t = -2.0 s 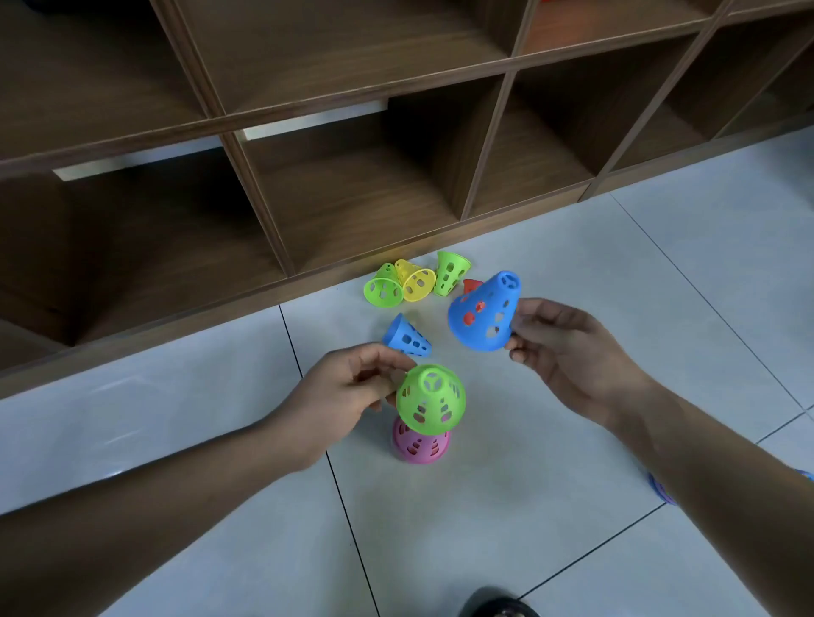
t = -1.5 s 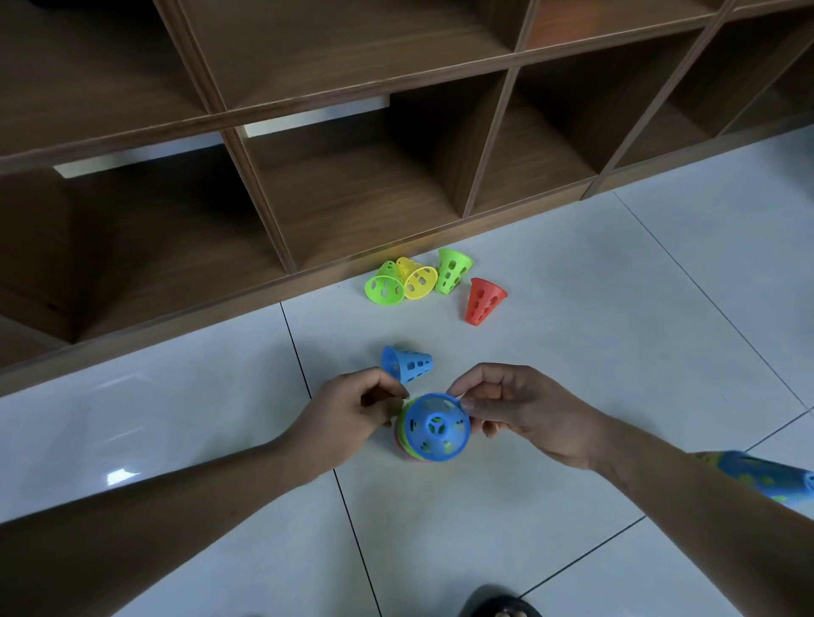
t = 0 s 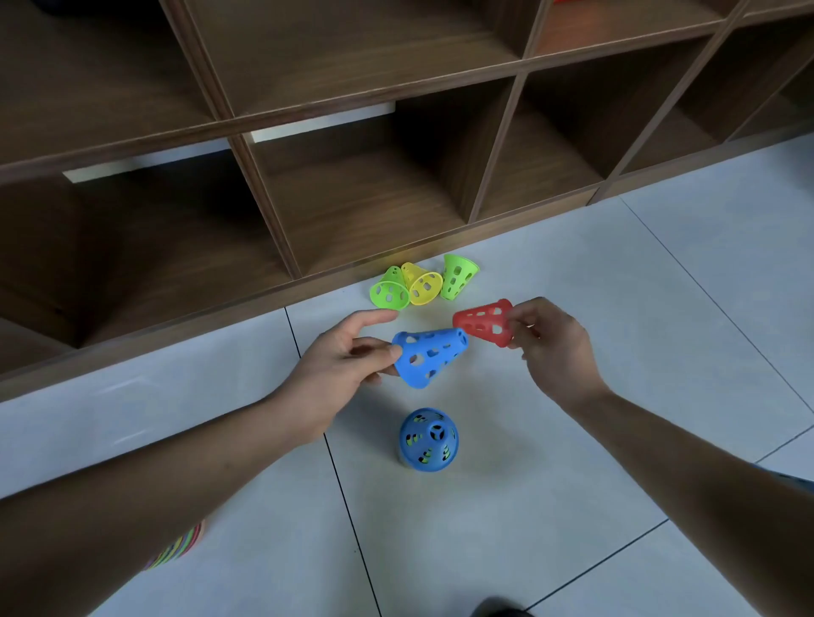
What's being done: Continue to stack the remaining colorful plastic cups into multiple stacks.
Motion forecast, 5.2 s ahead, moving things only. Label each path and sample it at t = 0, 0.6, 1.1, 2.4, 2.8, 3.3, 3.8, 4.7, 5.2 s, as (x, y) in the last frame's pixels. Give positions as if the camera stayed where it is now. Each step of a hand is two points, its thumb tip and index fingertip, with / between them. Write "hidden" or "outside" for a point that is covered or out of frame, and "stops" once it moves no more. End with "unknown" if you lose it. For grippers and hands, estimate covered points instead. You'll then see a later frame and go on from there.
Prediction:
blue plastic cup: (427, 354) (436, 428) hidden hidden hidden hidden hidden hidden hidden
red plastic cup: (486, 322) (478, 378) (429, 440) (429, 440) (429, 440) (429, 440) hidden hidden hidden
green plastic cup: (389, 290) (389, 290) (389, 290) (380, 293) (389, 340) (410, 392) (420, 455) hidden hidden
green plastic cup: (457, 275) (457, 275) (457, 275) (456, 295) (454, 329) (496, 343) (448, 424) (424, 439) (424, 439)
yellow plastic cup: (422, 284) (422, 284) (422, 284) (422, 284) (422, 284) (422, 284) (422, 284) (418, 294) (417, 308)
left hand: (394, 349)/(398, 319) (413, 390)/(432, 387) (387, 376)/(397, 369) (373, 312)/(371, 303) (363, 343)/(360, 339) (370, 387)/(387, 371) (390, 428)/(406, 416) (412, 312)/(413, 285) (400, 297)/(407, 292)
right hand: (520, 329)/(510, 324) (491, 382)/(476, 381) (477, 387)/(463, 382) (480, 303)/(467, 297) (482, 336)/(478, 336) (532, 355)/(517, 336) (485, 414)/(469, 404) (494, 442)/(480, 432) (507, 448)/(493, 439)

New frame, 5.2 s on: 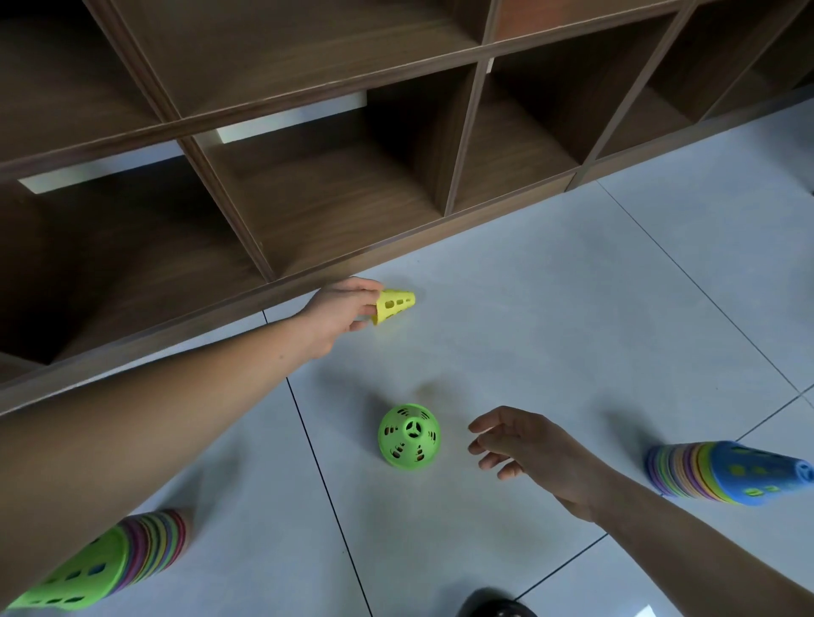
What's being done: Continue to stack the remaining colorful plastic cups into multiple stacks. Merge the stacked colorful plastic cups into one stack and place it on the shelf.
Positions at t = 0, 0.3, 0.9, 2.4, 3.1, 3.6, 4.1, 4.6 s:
yellow plastic cup: (393, 304) (397, 317) (403, 425) (411, 437) (411, 437) (411, 437) hidden hidden
blue-topped cup stack: (721, 471) (721, 471) (721, 471) (669, 500) (474, 584) (436, 558) (415, 533) (416, 458)
left hand: (377, 295)/(383, 289) (362, 305)/(371, 298) (362, 410)/(385, 401) (462, 528)/(465, 514) (480, 595)/(496, 552) (424, 565)/(427, 519) (408, 510)/(386, 450) (426, 444)/(424, 393)
right hand: (488, 440)/(474, 432) (503, 455)/(489, 448) (526, 496)/(508, 488) (638, 511)/(656, 476) (452, 616)/(459, 532) (443, 596)/(456, 525) (457, 561)/(458, 497) (442, 482)/(449, 439)

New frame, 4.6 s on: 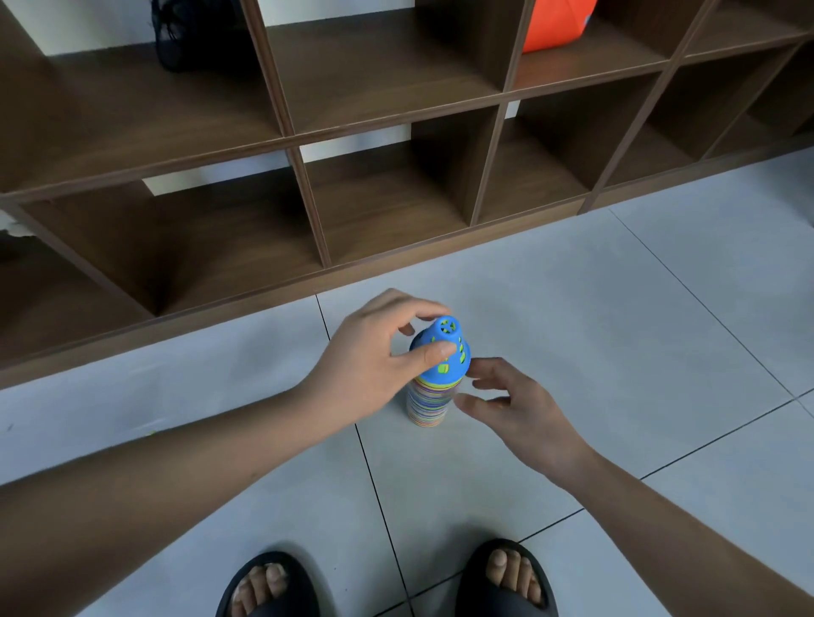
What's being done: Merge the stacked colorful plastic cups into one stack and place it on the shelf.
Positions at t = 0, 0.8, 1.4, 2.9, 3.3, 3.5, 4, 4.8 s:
green-topped cup stack: (200, 454) (200, 454) (149, 470) (282, 225) (441, 283) (452, 318) stops
left hand: (447, 344)/(447, 312) (206, 426)/(213, 405) (101, 482)/(98, 464) (158, 203)/(124, 117) (439, 269)/(420, 196) (461, 327)/(445, 273) (214, 391)/(207, 349) outside
right hand: (457, 396)/(464, 370) (344, 474)/(342, 466) (248, 473)/(251, 452) (375, 308)/(354, 256) (485, 359)/(467, 321) (488, 381)/(485, 338) (407, 399)/(387, 381) (71, 556)/(74, 533)

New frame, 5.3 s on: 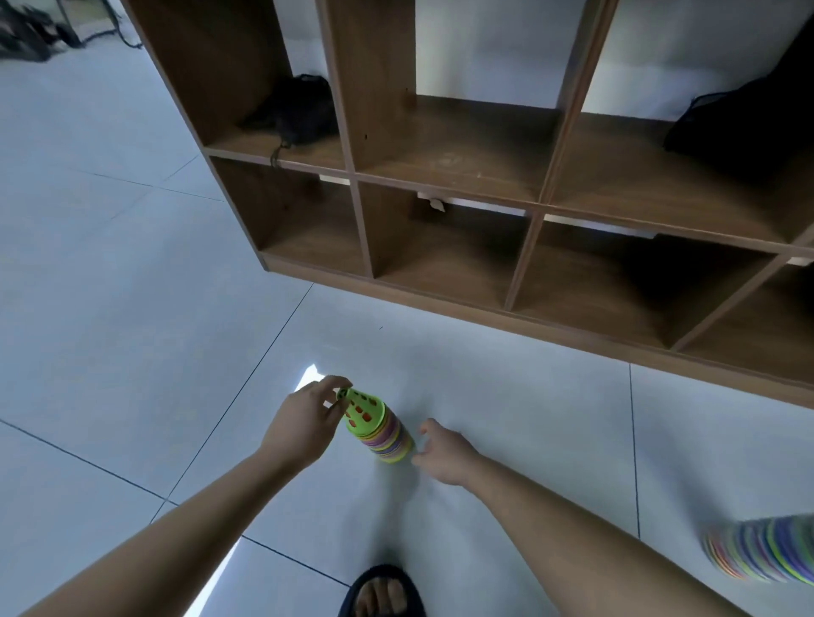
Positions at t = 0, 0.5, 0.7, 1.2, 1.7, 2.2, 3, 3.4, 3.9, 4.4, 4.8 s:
green-topped cup stack with red holes: (376, 426) (385, 396) (417, 352) outside outside outside outside outside outside (810, 272) outside
main multicolored cup stack: (764, 550) (764, 550) (764, 550) (764, 550) (764, 550) (764, 550) outside outside (783, 405) (754, 382) outside
left hand: (345, 398)/(351, 389) (349, 372)/(352, 359) (385, 325)/(380, 321) outside unknown
right hand: (414, 461)/(423, 437) (407, 438)/(423, 401) (451, 400)/(465, 354) outside outside outside outside outside (764, 592)/(801, 560) (748, 546)/(763, 535) outside

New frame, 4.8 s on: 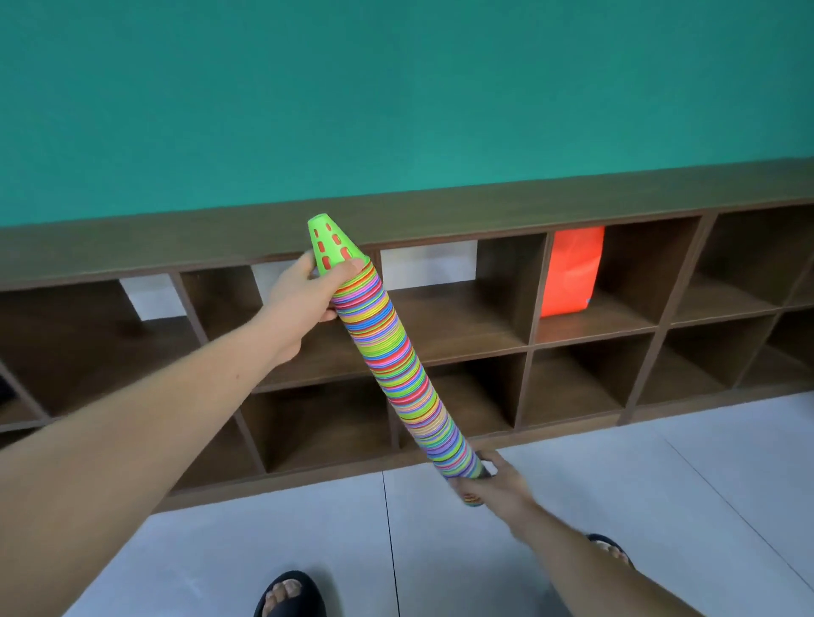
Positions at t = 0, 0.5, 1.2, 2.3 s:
green-topped cup stack with red holes: (351, 282) (281, 137) (288, 178) (305, 179)
main multicolored cup stack: (394, 364) (402, 221) (388, 206) (381, 192)
left hand: (359, 260)/(344, 254) (271, 102)/(274, 124) (271, 163)/(273, 187) (294, 184)/(279, 196)
right hand: (451, 486)/(471, 466) (522, 285)/(550, 246) (500, 208)/(521, 167) (457, 182)/(477, 158)

